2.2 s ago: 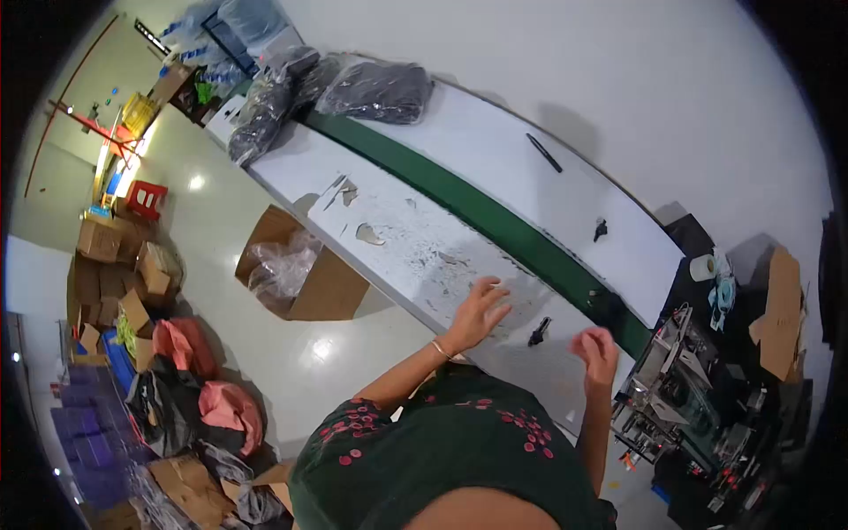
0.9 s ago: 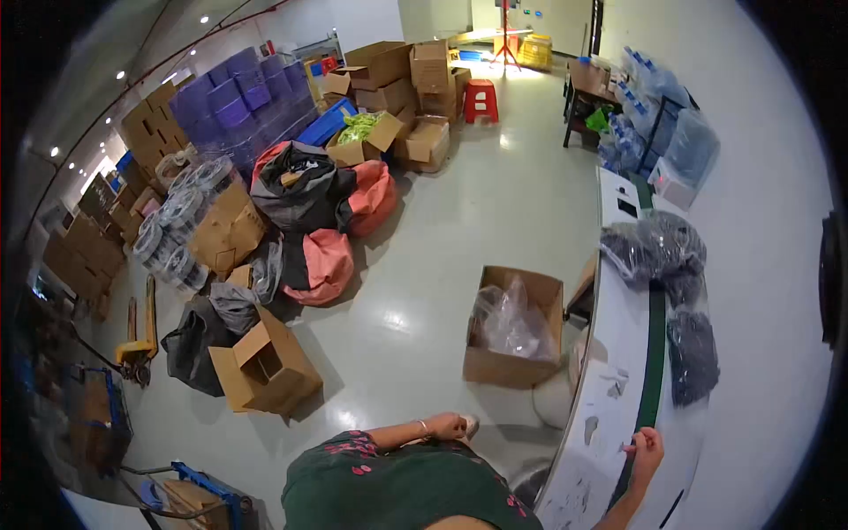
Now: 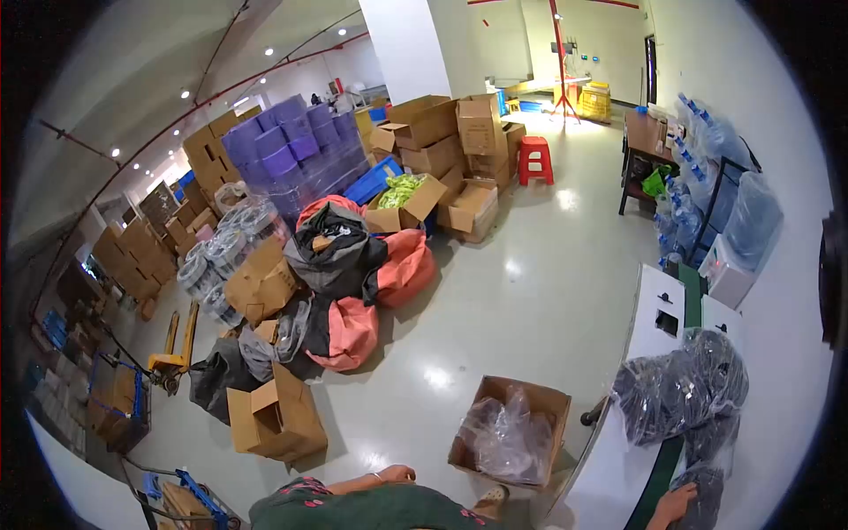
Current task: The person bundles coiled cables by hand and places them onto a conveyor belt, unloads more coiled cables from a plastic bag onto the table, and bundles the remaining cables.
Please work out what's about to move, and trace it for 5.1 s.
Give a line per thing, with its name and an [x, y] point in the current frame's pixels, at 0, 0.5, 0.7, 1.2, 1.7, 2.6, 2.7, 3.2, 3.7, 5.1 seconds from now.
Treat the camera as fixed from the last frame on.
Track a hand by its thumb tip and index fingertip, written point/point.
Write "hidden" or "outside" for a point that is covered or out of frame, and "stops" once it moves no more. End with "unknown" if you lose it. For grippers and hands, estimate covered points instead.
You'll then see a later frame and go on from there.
clear plastic cable bag: [700, 497] [697, 495] [700, 486] [702, 522] outside outside outside outside outside outside
left hand: [416, 483]/[415, 480] [459, 458]/[455, 457] [464, 466]/[460, 466] [451, 466]/[449, 464] [497, 487]/[494, 487] [522, 528]/[511, 525] [519, 515]/[510, 516] [535, 528]/outside outside outside
right hand: [675, 494]/[694, 487] [677, 486]/[689, 487] [684, 478]/[693, 482] outside/[720, 527] outside outside outside outside outside outside

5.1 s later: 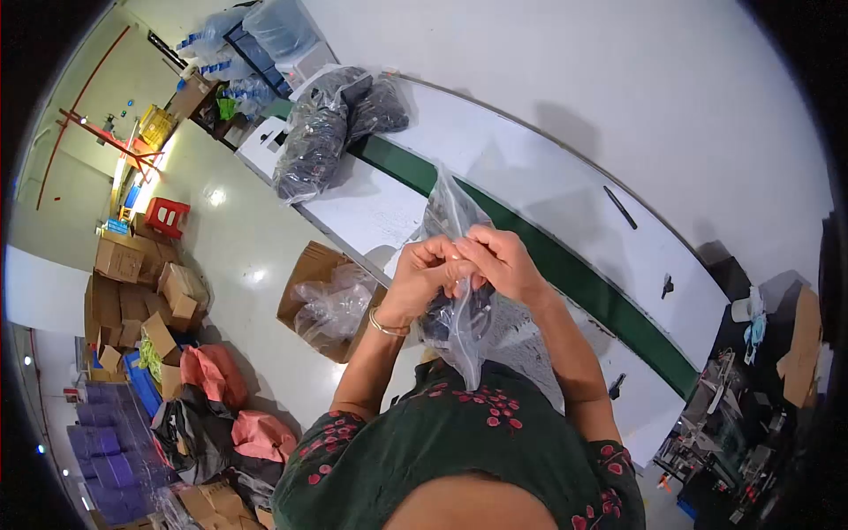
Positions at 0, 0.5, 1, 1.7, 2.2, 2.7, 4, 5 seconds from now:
clear plastic cable bag: [457, 281] [466, 272] [472, 286] [528, 296] [533, 304] [553, 339] [487, 285] [454, 253]
left hand: [467, 268]/[459, 268] [371, 240]/[363, 251] [391, 245]/[388, 255] [489, 273]/[471, 271] [492, 280]/[484, 275] [519, 320]/[506, 316] [486, 242]/[488, 251] [406, 184]/[420, 194]
right hand: [461, 251]/[474, 264] [556, 246]/[564, 250] [529, 311]/[545, 316] [554, 302]/[580, 274] [559, 307]/[578, 290] [586, 358]/[603, 340] [619, 375]/[623, 367] [560, 300]/[559, 290]

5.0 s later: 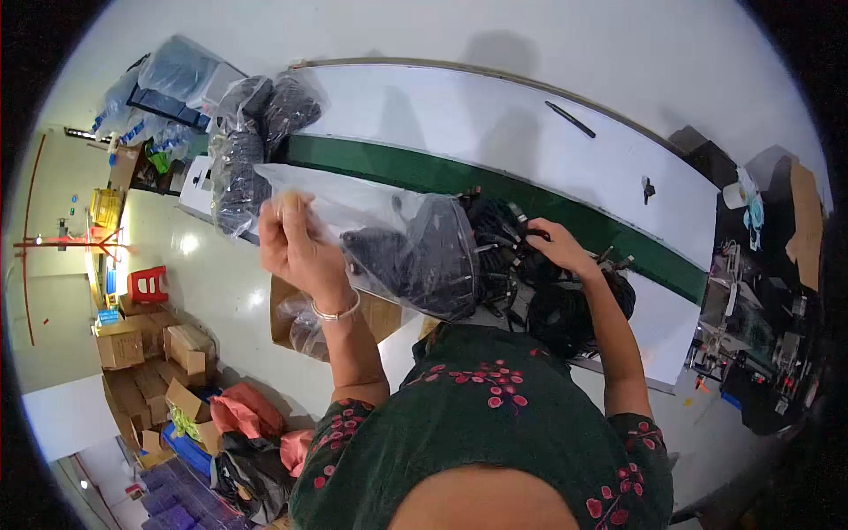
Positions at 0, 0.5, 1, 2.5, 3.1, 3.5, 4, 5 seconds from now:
clear plastic cable bag: [384, 241] [334, 200] [293, 194] [306, 313] [321, 312] stops
coiled black cable: hidden hidden hidden [471, 217] [510, 249] [491, 355] [610, 406] [749, 329]
left hand: [288, 202]/[306, 207] [244, 178]/[262, 181] [208, 209]/[219, 207] [307, 307]/[308, 307] [302, 287]/[295, 271] [491, 385]/[515, 355] [597, 405]/[626, 388] [670, 277]/[670, 254]
right hand: [531, 240]/[527, 229] [466, 199]/[467, 187] [499, 224]/[498, 217] [416, 217]/[418, 212] [481, 219]/[459, 232] [521, 363]/[510, 367] [633, 420]/[627, 412] [637, 422]/[631, 424]

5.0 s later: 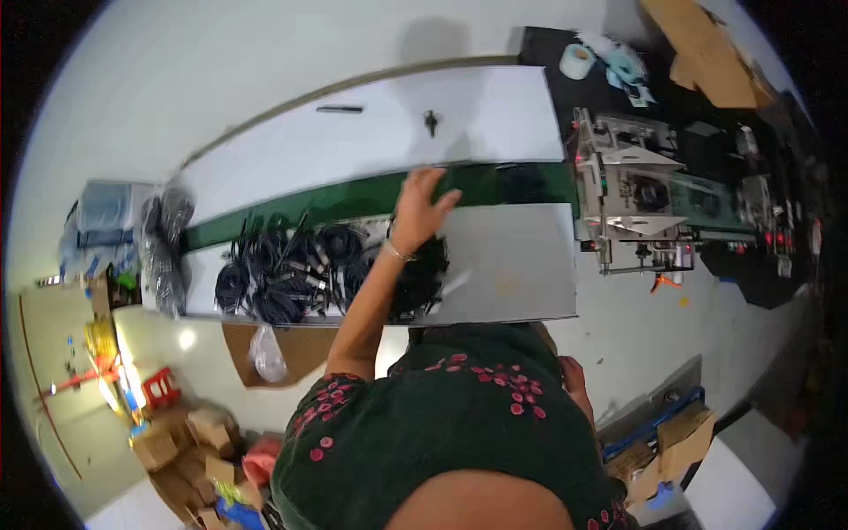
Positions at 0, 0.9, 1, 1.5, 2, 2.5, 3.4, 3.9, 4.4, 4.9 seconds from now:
coiled black cable: hidden [403, 283] [416, 278] [443, 271] [459, 253] [435, 221] [651, 192] stops
coiled black cable: hidden hidden hidden hidden hidden hidden [414, 246] [386, 267] [468, 244] [486, 267]
left hand: [455, 196]/[444, 173] [395, 292]/[379, 275] [405, 272]/[389, 258] [440, 263]/[437, 249] [456, 249]/[450, 227] [462, 223]/[429, 199] [451, 258]/[430, 233] [379, 290]/[359, 270] [437, 259]/[417, 224] [481, 267]/[484, 231]
right hand: [560, 358]/[555, 362] [427, 275]/[421, 263] [440, 270]/[431, 261] [482, 264]/[478, 256] [494, 272]/[489, 272] [466, 262]/[460, 247] [520, 262]/[516, 251] [486, 255]/[477, 241] [471, 241]/[459, 224] [498, 254]/[481, 246]

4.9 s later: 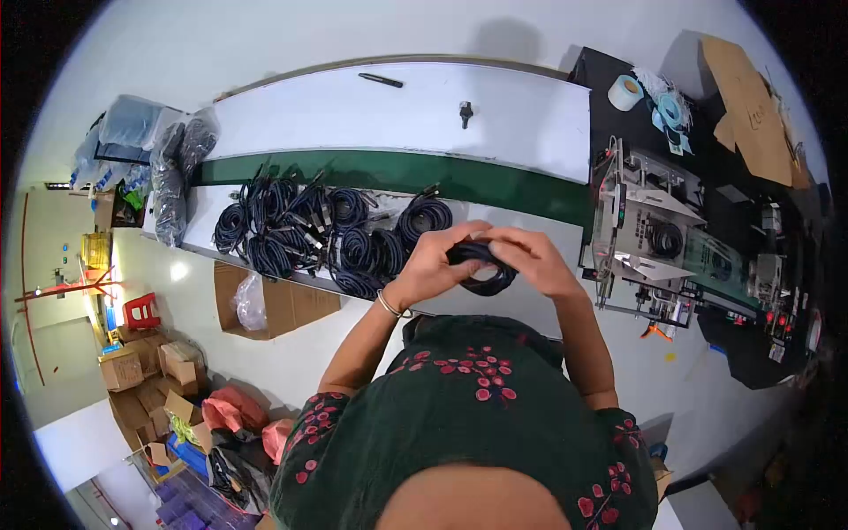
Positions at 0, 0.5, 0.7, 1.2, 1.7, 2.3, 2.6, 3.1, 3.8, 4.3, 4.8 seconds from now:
coiled black cable: [482, 265] [462, 249] [474, 253] [487, 235] [460, 206] [454, 193] [465, 164] [667, 241] stops
coiled black cable: hidden hidden hidden hidden hidden hidden hidden [424, 220] [453, 248] [454, 240] [455, 228]
left hand: [478, 265]/[490, 230] [453, 246]/[455, 221] [466, 252]/[468, 229] [484, 239]/[481, 207] [496, 231]/[466, 166] [485, 206]/[469, 161] [477, 171]/[474, 145] [510, 221]/[506, 186] [452, 274]/[468, 256] [456, 240]/[458, 213] [440, 225]/[439, 198]
right hand: [498, 256]/[483, 244] [522, 239]/[511, 236] [540, 253]/[530, 246] [508, 274]/[497, 266] [474, 260]/[468, 234] [472, 236]/[476, 198] [507, 251]/[512, 227] [523, 264]/[523, 249] [457, 241]/[453, 225] [487, 235]/[482, 225] [489, 260]/[486, 248]

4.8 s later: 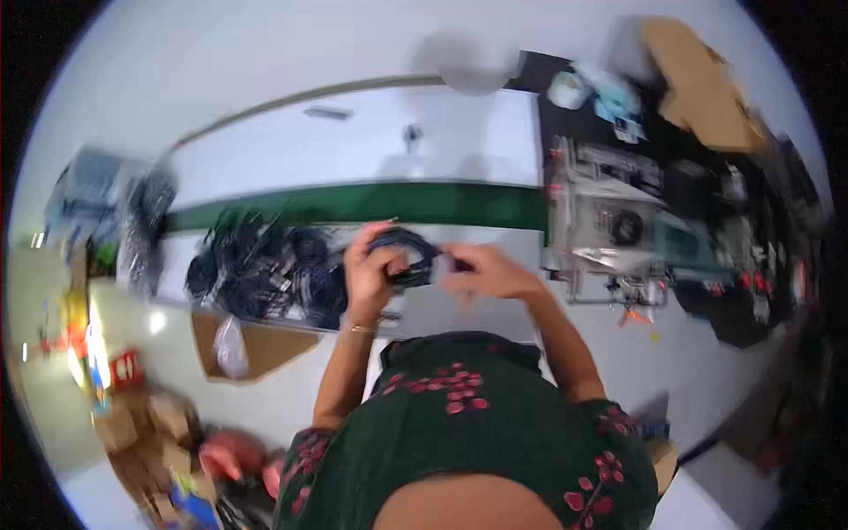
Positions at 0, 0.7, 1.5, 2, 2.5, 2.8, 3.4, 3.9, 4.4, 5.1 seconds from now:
coiled black cable: [404, 257] [444, 194] [619, 226] [619, 226] [619, 226] [619, 226] [619, 226] [619, 226] [619, 226] hidden
coiled black cable: hidden hidden [382, 252] [402, 252] [406, 241] [410, 235] [460, 201] [513, 208] stops
coiled black cable: hidden hidden [351, 281] [351, 281] [351, 281] [351, 281] [351, 281] [347, 283] [340, 282] [413, 265]
left hand: [397, 252]/[393, 226] [435, 207]/[426, 174] [412, 278]/[405, 258] [421, 281]/[420, 270] [422, 255]/[390, 211] [433, 246]/[409, 202] [468, 216]/[455, 184] [366, 284]/[346, 268] [349, 280]/[341, 268] [400, 265]/[393, 250]
right hand: [448, 280]/[444, 268] [448, 256]/[455, 242] [476, 277]/[473, 267] [404, 241]/[403, 227] [405, 246]/[410, 243] [429, 219]/[412, 232] [506, 236]/[499, 238] [497, 240]/[492, 242] [437, 244]/[432, 246] [413, 262]/[404, 249]

